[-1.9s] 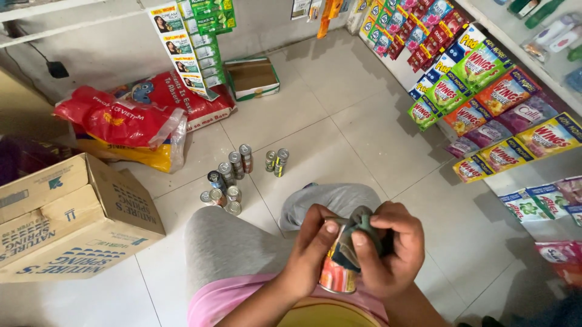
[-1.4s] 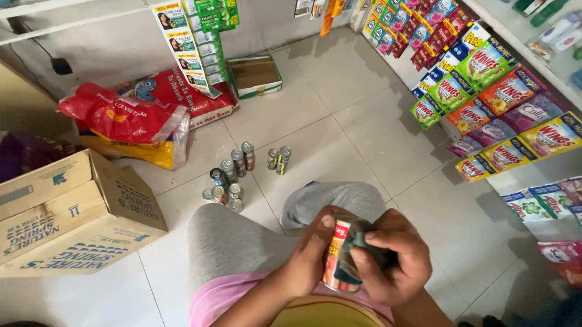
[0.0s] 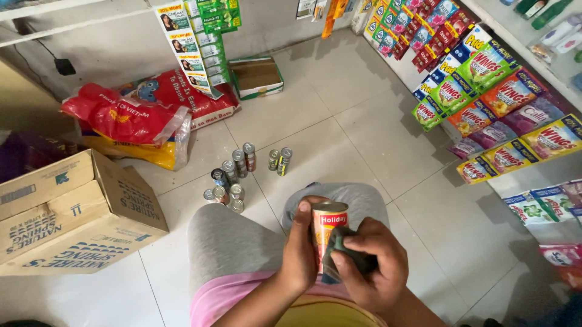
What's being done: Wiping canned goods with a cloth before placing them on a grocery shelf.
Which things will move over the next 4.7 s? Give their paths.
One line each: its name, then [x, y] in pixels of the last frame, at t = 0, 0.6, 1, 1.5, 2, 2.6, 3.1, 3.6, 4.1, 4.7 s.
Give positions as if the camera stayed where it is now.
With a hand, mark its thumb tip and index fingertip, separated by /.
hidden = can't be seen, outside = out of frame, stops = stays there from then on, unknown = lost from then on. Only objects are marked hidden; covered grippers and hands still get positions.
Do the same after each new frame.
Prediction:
yellow Holiday sausage can: [330, 238] [329, 242] [344, 244] [328, 238] [334, 236] [325, 235] [348, 260] [328, 239] [347, 261] [349, 252]
dark green cloth: [347, 253] [344, 263] [362, 247] [335, 265] [348, 245] [336, 267] [370, 245] [343, 265] [370, 238] [362, 239]
left hand: [304, 204]/[332, 209] [300, 206]/[326, 208] [318, 209]/[351, 219] [303, 205]/[326, 209] [305, 202]/[344, 208] [296, 200]/[325, 207] [331, 219]/[349, 230] [298, 206]/[325, 211] [331, 224]/[348, 227] [328, 216]/[353, 215]
right hand: [336, 253]/[352, 241] [335, 266]/[352, 254] [352, 244]/[370, 236] [326, 266]/[343, 256] [337, 244]/[353, 234] [332, 271]/[341, 258] [372, 238]/[385, 229] [330, 272]/[347, 258] [369, 237]/[387, 225] [356, 231]/[368, 223]

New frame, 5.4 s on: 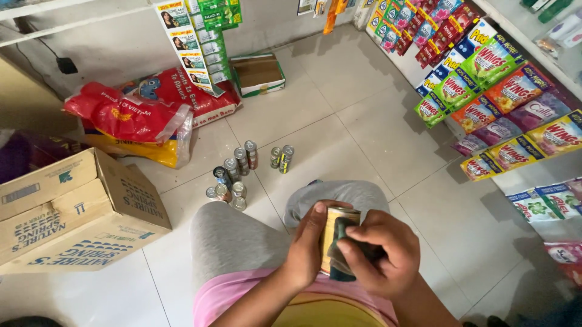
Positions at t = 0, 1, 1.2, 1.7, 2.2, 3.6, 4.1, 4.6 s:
yellow Holiday sausage can: [339, 242] [343, 247] [332, 236] [327, 230] [320, 225] [329, 233] [329, 233] [319, 225]
dark green cloth: [350, 247] [358, 238] [347, 226] [351, 217] [355, 190] [355, 205] [355, 208] [354, 202]
left hand: [316, 204]/[345, 209] [326, 215]/[347, 213] [310, 207]/[335, 201] [313, 209]/[325, 195] [299, 204]/[319, 188] [319, 211]/[334, 206] [321, 209]/[337, 208] [305, 201]/[322, 192]
right hand: [341, 240]/[353, 231] [354, 232]/[368, 221] [332, 242]/[362, 210] [337, 231]/[356, 195] [382, 185]/[369, 173] [380, 191]/[363, 185] [378, 190]/[360, 186] [364, 201]/[364, 187]

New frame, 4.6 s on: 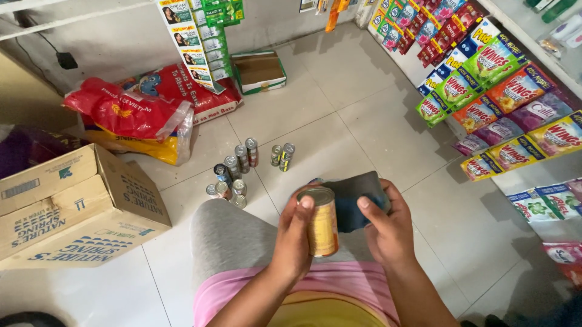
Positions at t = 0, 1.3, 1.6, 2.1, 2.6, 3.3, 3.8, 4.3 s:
yellow Holiday sausage can: [320, 223] [317, 217] [336, 228] [317, 218] [334, 230] [335, 228] [319, 221] [345, 236]
dark green cloth: [355, 201] [329, 245] [353, 219] [328, 251] [352, 218] [346, 225] [326, 258] [365, 215]
left hand: [306, 199]/[323, 190] [290, 193]/[321, 192] [312, 201]/[331, 204] [287, 191]/[318, 189] [310, 202]/[330, 205] [313, 199]/[328, 201] [294, 193]/[316, 191] [323, 207]/[339, 206]
right hand: [365, 200]/[365, 186] [314, 266]/[312, 238] [343, 227]/[345, 204] [316, 266]/[311, 245] [342, 224]/[342, 200] [338, 230]/[338, 208] [315, 274]/[307, 252] [357, 215]/[355, 194]

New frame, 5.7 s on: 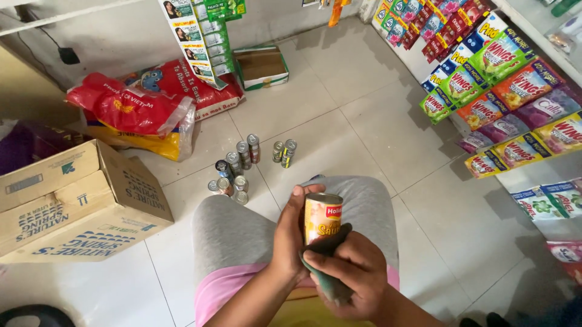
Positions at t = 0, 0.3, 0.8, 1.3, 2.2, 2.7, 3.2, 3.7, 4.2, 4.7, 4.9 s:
yellow Holiday sausage can: [323, 225] [333, 228] [323, 226] [329, 225] [324, 225] [330, 231] [319, 214] [336, 236] [322, 227] [332, 239] [317, 224]
dark green cloth: [328, 261] [343, 248] [335, 249] [342, 236] [340, 247] [343, 236] [333, 247] [357, 217] [334, 252] [352, 234] [328, 256]
left hand: [295, 189]/[322, 189] [306, 192]/[344, 203] [297, 192]/[324, 200] [298, 192]/[336, 198] [296, 191]/[328, 190] [309, 196]/[332, 197] [291, 187]/[326, 185] [319, 202]/[335, 207] [294, 191]/[335, 198] [315, 201]/[335, 211] [289, 191]/[317, 198]
right hand: [313, 272]/[310, 254] [331, 251]/[327, 233] [321, 259]/[318, 239] [330, 239]/[328, 220] [325, 253]/[325, 236] [331, 239]/[331, 220] [320, 251]/[315, 235] [343, 218]/[346, 202] [319, 256]/[318, 243] [334, 239]/[340, 222] [316, 269]/[311, 252]

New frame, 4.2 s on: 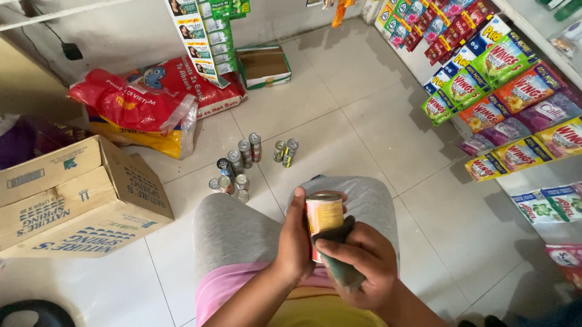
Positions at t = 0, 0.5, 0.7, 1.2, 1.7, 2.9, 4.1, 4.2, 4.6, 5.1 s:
yellow Holiday sausage can: [325, 226] [335, 239] [320, 223] [342, 240] [330, 234] [326, 227] [319, 223] [318, 222] [331, 224] [323, 222]
dark green cloth: [337, 252] [356, 234] [332, 256] [364, 236] [347, 244] [335, 255] [326, 257] [325, 259] [344, 241] [331, 248]
left hand: [297, 190]/[338, 198] [318, 200]/[337, 210] [292, 190]/[320, 197] [319, 201]/[350, 212] [304, 197]/[333, 206] [302, 186]/[327, 195] [287, 184]/[322, 187] [286, 184]/[323, 187] [304, 191]/[342, 192] [300, 189]/[321, 191]
right hand: [322, 255]/[321, 243] [338, 238]/[344, 221] [320, 268]/[314, 251] [349, 237]/[353, 223] [331, 250]/[331, 234] [321, 263]/[317, 247] [312, 276]/[308, 256] [312, 279]/[305, 260] [325, 243]/[327, 227] [318, 256]/[316, 241]

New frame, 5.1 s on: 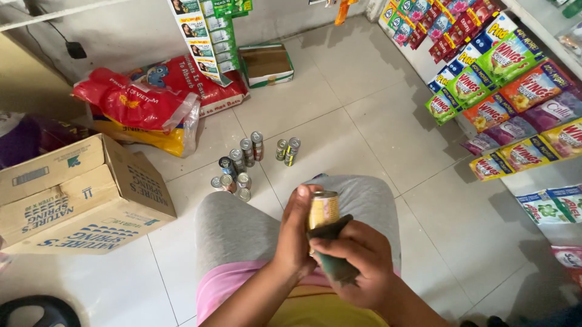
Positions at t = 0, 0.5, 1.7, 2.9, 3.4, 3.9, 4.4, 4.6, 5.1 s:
yellow Holiday sausage can: [324, 222] [329, 225] [339, 235] [321, 208] [345, 224] [330, 217] [328, 210] [337, 216] [338, 221]
dark green cloth: [332, 248] [340, 246] [359, 227] [331, 251] [370, 220] [343, 244] [342, 246] [357, 230] [356, 224]
left hand: [301, 189]/[322, 191] [303, 192]/[339, 197] [316, 198]/[334, 203] [298, 190]/[317, 176] [330, 203]/[342, 189] [306, 193]/[328, 186] [302, 190]/[324, 178] [316, 195]/[328, 183] [327, 199]/[329, 187]
right hand: [319, 256]/[317, 241] [326, 254]/[323, 238] [343, 228]/[348, 213] [317, 261]/[314, 244] [353, 216]/[359, 203] [325, 246]/[328, 231] [323, 246]/[326, 230] [341, 226]/[345, 214] [342, 223]/[347, 211]

